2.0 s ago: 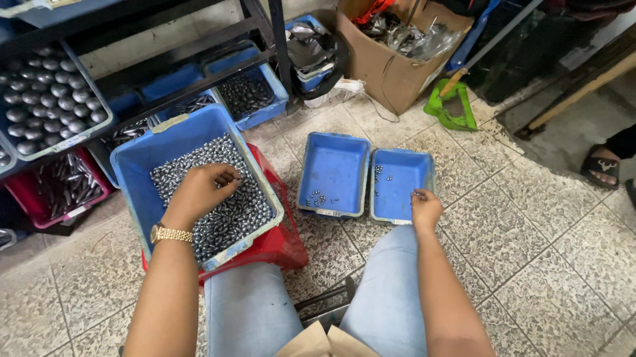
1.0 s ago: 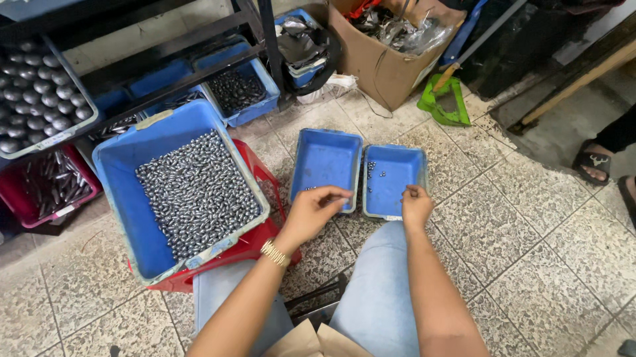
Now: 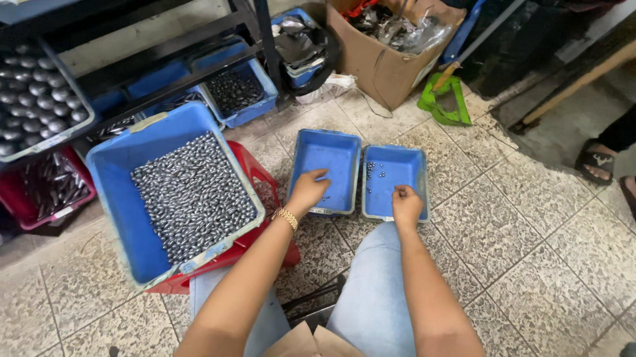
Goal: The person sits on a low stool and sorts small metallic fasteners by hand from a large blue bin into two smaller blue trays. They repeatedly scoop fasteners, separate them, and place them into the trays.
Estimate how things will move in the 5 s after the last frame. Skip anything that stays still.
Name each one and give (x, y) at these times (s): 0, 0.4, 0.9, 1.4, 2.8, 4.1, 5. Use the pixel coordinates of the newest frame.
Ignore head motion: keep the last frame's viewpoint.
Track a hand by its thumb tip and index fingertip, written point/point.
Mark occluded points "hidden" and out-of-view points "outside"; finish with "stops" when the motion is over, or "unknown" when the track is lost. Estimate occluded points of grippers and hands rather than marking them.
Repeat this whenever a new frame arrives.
small metal bead: hidden hidden hidden (206, 179) (286, 179) hidden hidden
left hand: (331, 181)/(330, 171) (283, 200)/(298, 186) (222, 201)/(220, 193) (206, 184)/(209, 177) (288, 185)/(290, 176) (210, 177)/(207, 174) (215, 188)/(214, 182)
right hand: (398, 190)/(396, 188) (395, 188)/(393, 183) (219, 195)/(210, 194) (220, 195)/(223, 206) (336, 175)/(334, 166) (395, 191)/(394, 185) (251, 162)/(238, 150)

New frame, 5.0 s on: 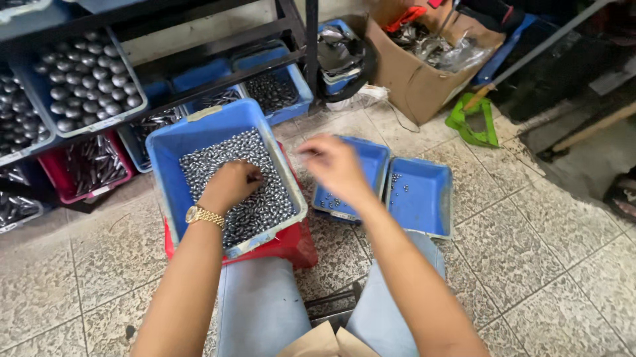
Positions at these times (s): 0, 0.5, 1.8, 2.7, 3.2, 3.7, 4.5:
left hand: (260, 185)/(259, 179) (246, 181)/(246, 175) (224, 178)/(226, 175) (238, 213)/(240, 200) (239, 212)/(236, 205) (247, 218)/(235, 212) (244, 221)/(243, 212)
right hand: (306, 163)/(297, 150) (255, 189)/(252, 190) (254, 210)/(246, 206) (254, 205)/(251, 210) (260, 203)/(257, 203) (254, 213)/(249, 206) (262, 193)/(256, 189)

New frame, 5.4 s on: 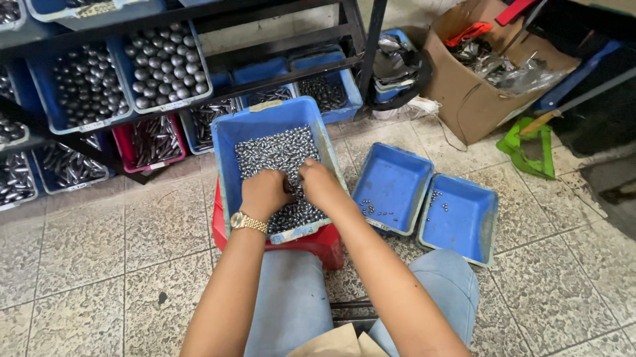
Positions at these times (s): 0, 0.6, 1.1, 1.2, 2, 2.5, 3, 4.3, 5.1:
left hand: (289, 195)/(284, 189) (282, 189)/(282, 180) (284, 192)/(285, 180) (286, 195)/(288, 185) (279, 215)/(279, 209) (285, 209)/(278, 206) (300, 204)/(290, 197) (307, 179)/(306, 174) (306, 181)/(304, 177)
right hand: (306, 184)/(302, 182) (309, 199)/(304, 192) (306, 181)/(300, 183) (304, 186)/(299, 189) (307, 207)/(303, 203) (302, 197)/(299, 196) (299, 182)/(288, 182) (450, 152)/(450, 153) (474, 191)/(462, 185)

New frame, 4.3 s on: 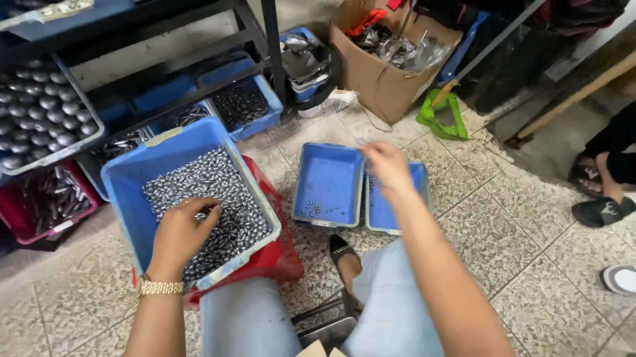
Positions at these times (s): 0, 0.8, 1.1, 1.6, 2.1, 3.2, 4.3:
left hand: (220, 209)/(219, 204) (220, 211)/(220, 206) (220, 215)/(219, 209) (220, 233)/(217, 223) (216, 224)/(215, 219) (225, 241)/(222, 233) (221, 239)/(221, 226)
right hand: (360, 145)/(361, 145) (397, 172)/(386, 169) (351, 179)/(346, 176) (357, 160)/(371, 126) (440, 322)/(372, 270) (243, 226)/(242, 229) (235, 240)/(234, 231)

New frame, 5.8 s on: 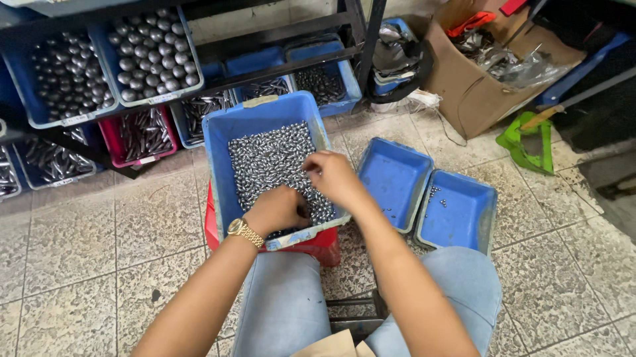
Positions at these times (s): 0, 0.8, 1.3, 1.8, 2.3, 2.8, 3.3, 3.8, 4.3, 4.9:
small metal bead: hidden (297, 193) (314, 186) (391, 189) hidden hidden hidden hidden hidden hidden
left hand: (310, 225)/(304, 218) (302, 200)/(298, 190) (309, 191)/(316, 183) (389, 197)/(400, 182) (463, 188)/(490, 163) (362, 149)/(368, 141) (307, 190)/(310, 181) (299, 187)/(300, 179) (304, 207)/(300, 198) (311, 205)/(301, 189)
right hand: (312, 174)/(305, 169) (311, 189)/(304, 184) (437, 202)/(435, 197) (427, 187)/(426, 177) (467, 183)/(472, 177) (507, 201)/(506, 192) (397, 169)/(388, 158) (313, 182)/(311, 191) (317, 183)/(317, 191) (315, 202)/(316, 195)

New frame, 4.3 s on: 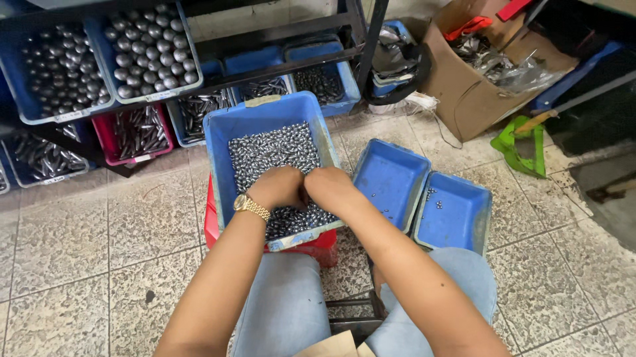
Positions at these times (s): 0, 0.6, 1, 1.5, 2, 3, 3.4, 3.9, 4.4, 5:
small metal bead: hidden hidden (311, 166) (319, 167) (391, 186) hidden hidden hidden hidden hidden
left hand: (305, 208)/(301, 198) (313, 206)/(303, 190) (312, 174)/(312, 164) (316, 171)/(324, 164) (390, 190)/(396, 183) (337, 170)/(341, 163) (318, 188)/(318, 182) (314, 200)/(315, 194) (319, 197)/(320, 191) (311, 188)/(308, 184)
right hand: (319, 184)/(318, 192) (316, 203)/(317, 196) (389, 173)/(388, 159) (418, 189)/(417, 185) (417, 183)/(417, 174) (498, 214)/(500, 200) (497, 214)/(497, 207) (484, 203)/(482, 198) (438, 183)/(437, 176) (320, 181)/(321, 188)

